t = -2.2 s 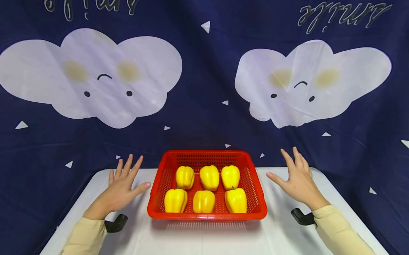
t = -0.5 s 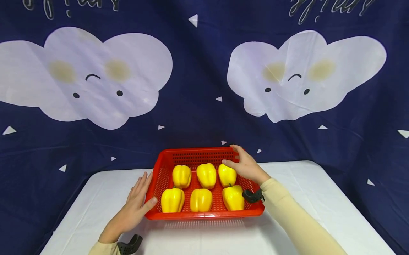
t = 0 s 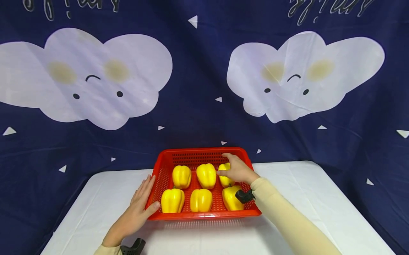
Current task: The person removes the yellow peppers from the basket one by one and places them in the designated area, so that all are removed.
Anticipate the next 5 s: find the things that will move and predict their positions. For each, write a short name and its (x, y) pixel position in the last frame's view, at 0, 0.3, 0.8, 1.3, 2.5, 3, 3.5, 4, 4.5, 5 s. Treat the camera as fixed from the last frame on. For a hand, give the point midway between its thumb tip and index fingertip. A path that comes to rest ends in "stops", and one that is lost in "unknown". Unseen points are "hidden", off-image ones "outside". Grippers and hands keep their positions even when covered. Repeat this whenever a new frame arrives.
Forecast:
yellow bell pepper: (227, 175) (227, 175) (226, 175) (225, 174) (228, 164) (232, 161) (239, 159) (247, 157) (255, 157) (261, 158)
right hand: (221, 163) (221, 168) (222, 174) (222, 175) (227, 163) (231, 160) (239, 156) (248, 155) (256, 155) (261, 156)

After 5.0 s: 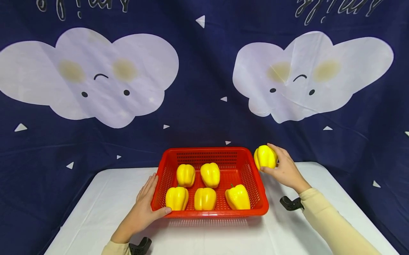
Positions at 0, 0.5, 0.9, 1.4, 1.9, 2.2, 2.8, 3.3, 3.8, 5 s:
yellow bell pepper: (265, 158) (268, 161) (268, 165) (268, 169) (267, 170) stops
right hand: (266, 156) (269, 159) (269, 163) (269, 167) (266, 170) (266, 171) (266, 171) (267, 168) (267, 152) (228, 149)

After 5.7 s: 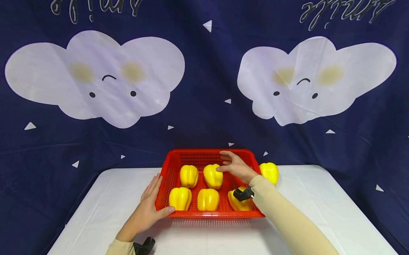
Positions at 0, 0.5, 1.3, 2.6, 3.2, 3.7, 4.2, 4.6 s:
yellow bell pepper: (213, 176) (213, 176) (213, 176) (216, 167) (222, 165) (232, 164) (243, 164) (252, 167)
right hand: (219, 161) (215, 173) (215, 176) (217, 166) (223, 163) (233, 163) (244, 164) (254, 166)

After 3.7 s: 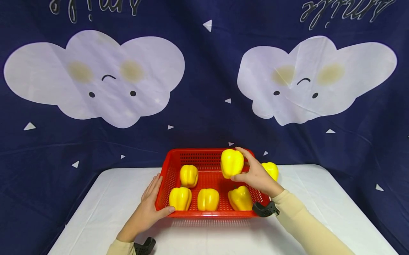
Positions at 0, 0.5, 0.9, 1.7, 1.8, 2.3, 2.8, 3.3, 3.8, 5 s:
yellow bell pepper: (232, 164) (243, 164) (252, 167) (268, 168) (269, 169) (277, 169) (284, 169) (288, 170) (293, 170) (290, 175)
right hand: (233, 163) (244, 164) (255, 166) (270, 168) (273, 168) (282, 168) (288, 169) (292, 169) (296, 171) (294, 175)

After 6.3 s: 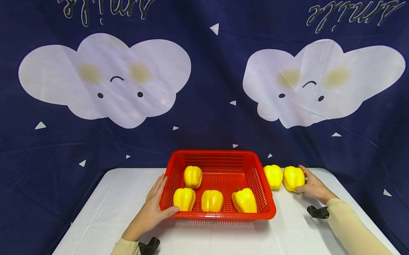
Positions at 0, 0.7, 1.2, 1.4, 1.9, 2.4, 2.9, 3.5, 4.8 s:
right hand: (299, 179) (299, 178) (302, 171) (301, 168) (285, 161) (261, 160) (238, 161) (220, 161) (198, 172)

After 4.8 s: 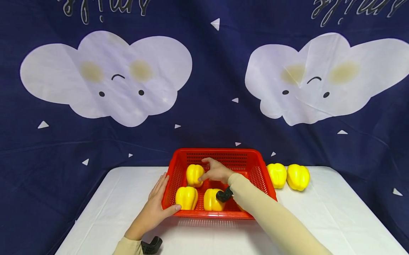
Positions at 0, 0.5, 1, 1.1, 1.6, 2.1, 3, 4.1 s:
yellow bell pepper: (195, 176) (195, 176) (194, 175) (194, 175) (194, 175) (195, 173) (201, 169) (223, 169)
right hand: (200, 170) (198, 172) (195, 175) (195, 175) (195, 176) (195, 174) (201, 171) (225, 170)

